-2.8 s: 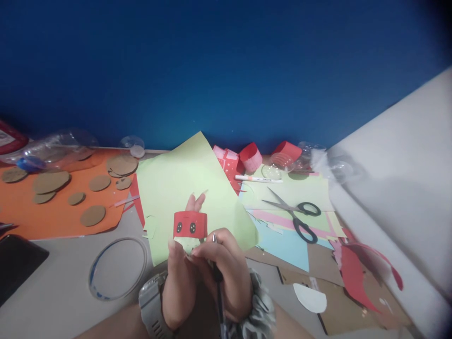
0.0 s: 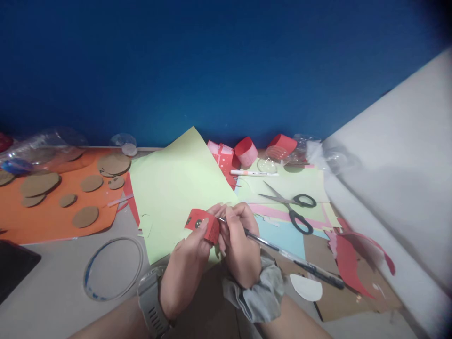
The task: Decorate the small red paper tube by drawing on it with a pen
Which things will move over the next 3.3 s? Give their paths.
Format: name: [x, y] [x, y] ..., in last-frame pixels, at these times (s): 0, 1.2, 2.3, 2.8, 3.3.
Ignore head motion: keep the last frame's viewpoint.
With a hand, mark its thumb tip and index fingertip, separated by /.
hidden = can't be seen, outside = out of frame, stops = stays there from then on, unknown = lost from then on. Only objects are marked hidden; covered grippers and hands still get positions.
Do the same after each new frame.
left hand: [219, 232]/[225, 211] [215, 234]/[230, 217] [215, 228]/[229, 217] [214, 225]/[230, 215] [210, 220]/[229, 215]

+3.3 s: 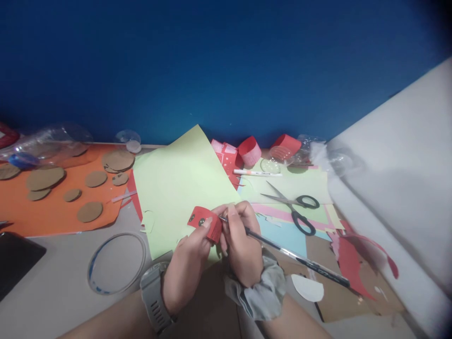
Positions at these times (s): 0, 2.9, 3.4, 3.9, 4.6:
black pen: [280, 249] [278, 247] [278, 248] [278, 248] [278, 258]
left hand: [214, 219]/[232, 214] [219, 229]/[231, 213] [216, 227]/[226, 210] unknown
right hand: [232, 206]/[230, 222] [227, 208]/[227, 224] [226, 210]/[227, 227] [224, 211]/[228, 230] [226, 213]/[227, 233]

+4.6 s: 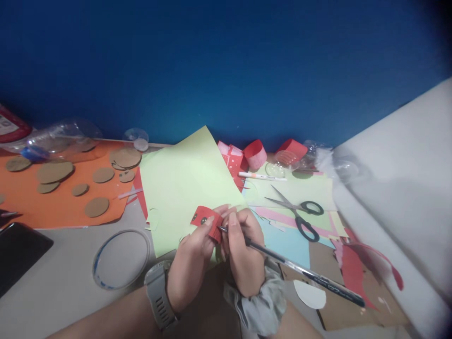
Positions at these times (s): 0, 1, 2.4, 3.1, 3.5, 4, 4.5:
right hand: [233, 214]/[232, 234] [229, 216]/[231, 236] [226, 222]/[229, 239] [224, 224]/[228, 241] [225, 223]/[228, 241] [224, 224]/[228, 243] [222, 226]/[228, 243]

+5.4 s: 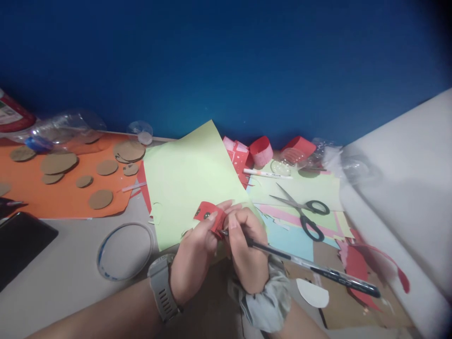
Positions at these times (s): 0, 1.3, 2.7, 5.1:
black pen: [291, 259] [289, 262] [289, 266] [296, 250]
left hand: [220, 210]/[234, 200] [219, 208]/[234, 199] [219, 209]/[234, 200] [233, 225]/[250, 227]
right hand: [231, 220]/[233, 238] [226, 222]/[234, 238] [231, 217]/[234, 234] [236, 210]/[238, 228]

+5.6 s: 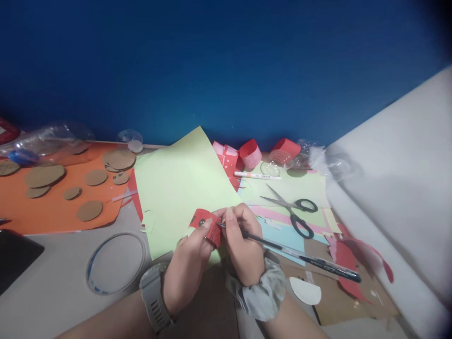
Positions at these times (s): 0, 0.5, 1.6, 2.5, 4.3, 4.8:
black pen: [282, 250] [284, 252] [288, 262] [283, 267] [284, 262] [284, 266]
right hand: [228, 210]/[227, 226] [230, 209]/[229, 225] [232, 215]/[230, 233] [222, 227]/[224, 243] [223, 221]/[225, 237] [226, 216]/[226, 232]

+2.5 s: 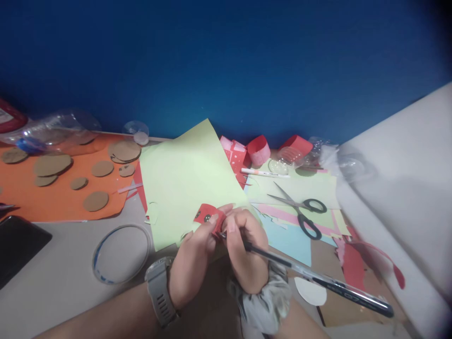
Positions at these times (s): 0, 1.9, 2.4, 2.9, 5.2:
black pen: [294, 267] [295, 262] [295, 267] [296, 264] [298, 257]
right hand: [229, 223]/[231, 240] [230, 217]/[232, 234] [233, 213]/[233, 229] [235, 211]/[232, 227] [245, 207]/[239, 224]

